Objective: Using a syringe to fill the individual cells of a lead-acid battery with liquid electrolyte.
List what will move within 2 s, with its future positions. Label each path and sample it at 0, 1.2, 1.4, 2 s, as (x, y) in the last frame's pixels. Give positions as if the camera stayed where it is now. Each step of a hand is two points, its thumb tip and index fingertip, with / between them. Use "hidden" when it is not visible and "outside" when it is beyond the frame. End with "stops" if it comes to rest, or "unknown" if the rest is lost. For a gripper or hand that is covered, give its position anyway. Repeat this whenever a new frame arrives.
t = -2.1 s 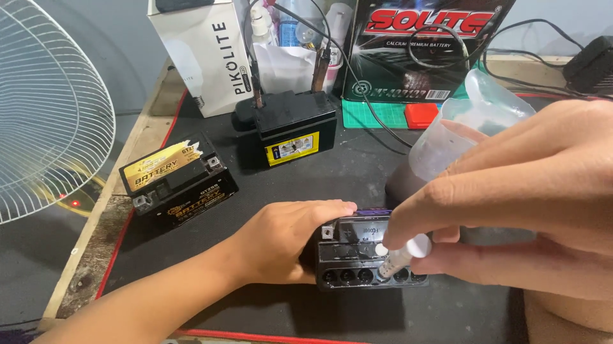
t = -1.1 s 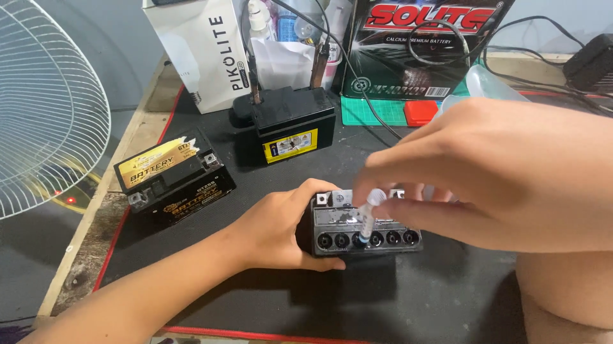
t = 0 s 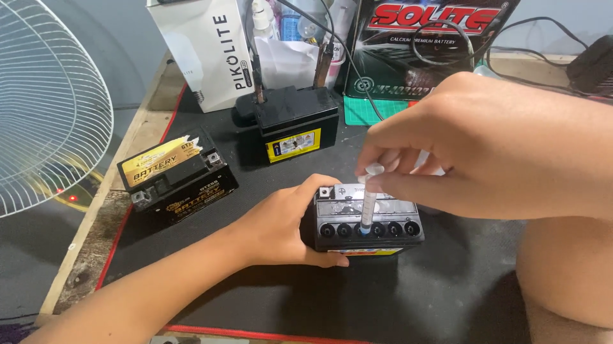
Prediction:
left hand: (343, 266)/(340, 188) (370, 283)/(365, 201) (369, 281)/(361, 193) (368, 281)/(367, 185)
right hand: (378, 185)/(374, 186) (390, 197)/(377, 196) (388, 192)/(378, 195) (398, 173)/(381, 174)

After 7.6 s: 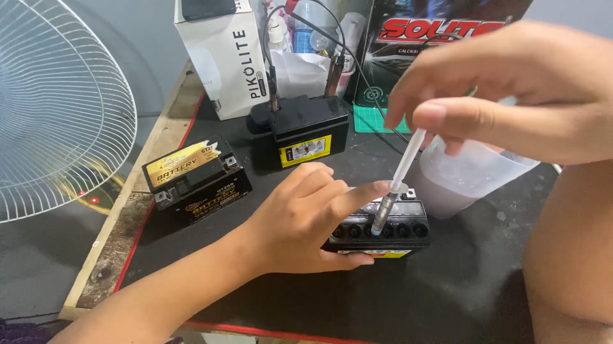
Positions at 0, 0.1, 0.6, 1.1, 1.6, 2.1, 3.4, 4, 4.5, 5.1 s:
clear syringe with blue tip: (397, 183) (397, 184) (399, 194) (555, 120) (612, 77) outside (529, 104) (516, 98) (509, 118) (519, 133)
left hand: (374, 258)/(380, 189) (374, 258)/(379, 191) (371, 260)/(380, 199) (370, 257)/(375, 190) (428, 278)/(455, 178) (464, 226)/(508, 151) (446, 218)/(493, 147) (441, 219)/(490, 145) (439, 218)/(487, 145) (438, 220)/(482, 152)
right hand: (413, 106)/(388, 144) (407, 103)/(385, 163) (397, 123)/(392, 204) (562, 102)/(568, 121) (604, 101)/outside outside/(605, 94) (569, 14)/(519, 111) (582, 13)/(498, 110) (571, 86)/(488, 129) (605, 128)/(492, 153)

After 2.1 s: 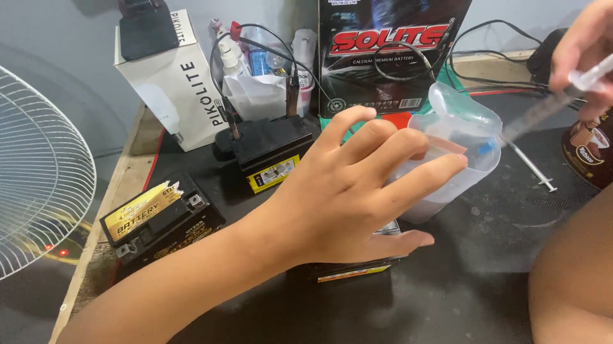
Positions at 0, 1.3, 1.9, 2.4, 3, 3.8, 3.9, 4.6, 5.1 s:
clear syringe with blue tip: (560, 99) (475, 104) (461, 100) (453, 126) (462, 142) (484, 113) (484, 113) (486, 115) (473, 129)
left hand: (428, 236)/(452, 164) (413, 228)/(440, 158) (408, 229)/(437, 156) (407, 228)/(434, 157) (405, 230)/(431, 163) (412, 220)/(452, 158) (410, 221)/(450, 157) (408, 219)/(449, 155) (407, 226)/(451, 155)
right hand: (607, 70)/(547, 81) (494, 17)/(468, 110) (504, 17)/(449, 112) (498, 94)/(439, 135) (533, 136)/(445, 159) (549, 66)/(473, 126) (573, 39)/(473, 129) (554, 60)/(484, 132) (543, 69)/(467, 142)

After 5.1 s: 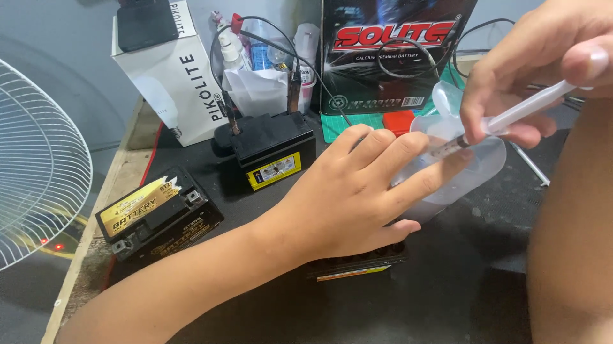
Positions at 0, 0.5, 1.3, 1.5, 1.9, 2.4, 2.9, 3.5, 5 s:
clear syringe with blue tip: (488, 127) (485, 124) (471, 125) (467, 129) (462, 129) (472, 115) (470, 135) (462, 138) (464, 113)
left hand: (413, 225)/(463, 154) (414, 226)/(458, 149) (412, 226)/(430, 160) (411, 226)/(441, 158) (411, 228)/(446, 156) (415, 228)/(453, 150) (414, 228)/(449, 154) (412, 227)/(454, 152) (426, 241)/(496, 196)
right hand: (573, 65)/(479, 141) (547, 64)/(472, 138) (527, 62)/(457, 145) (498, 94)/(454, 144) (493, 104)/(449, 147) (525, 76)/(464, 125) (524, 118)/(473, 143) (492, 134)/(471, 150) (488, 98)/(472, 111)

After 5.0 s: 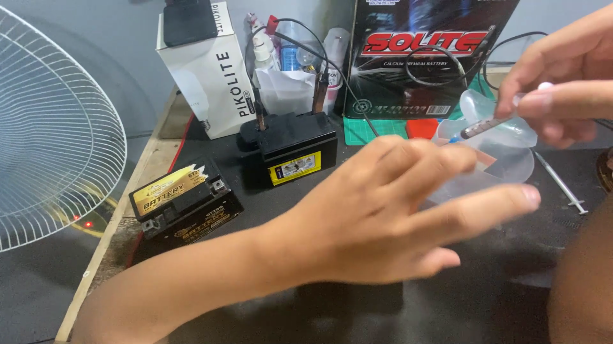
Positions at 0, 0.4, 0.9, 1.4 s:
clear syringe with blue tip: (490, 123) (494, 112) (499, 98) (508, 87)
black battery with six open cells: (371, 260) (371, 260) (369, 236) (370, 237)
left hand: (442, 247)/(518, 203) (372, 288)/(391, 225) (356, 281)/(351, 199) (353, 285)/(354, 204)
right hand: (516, 109)/(500, 122) (505, 80)/(480, 91) (521, 69)/(504, 60) (538, 54)/(528, 39)

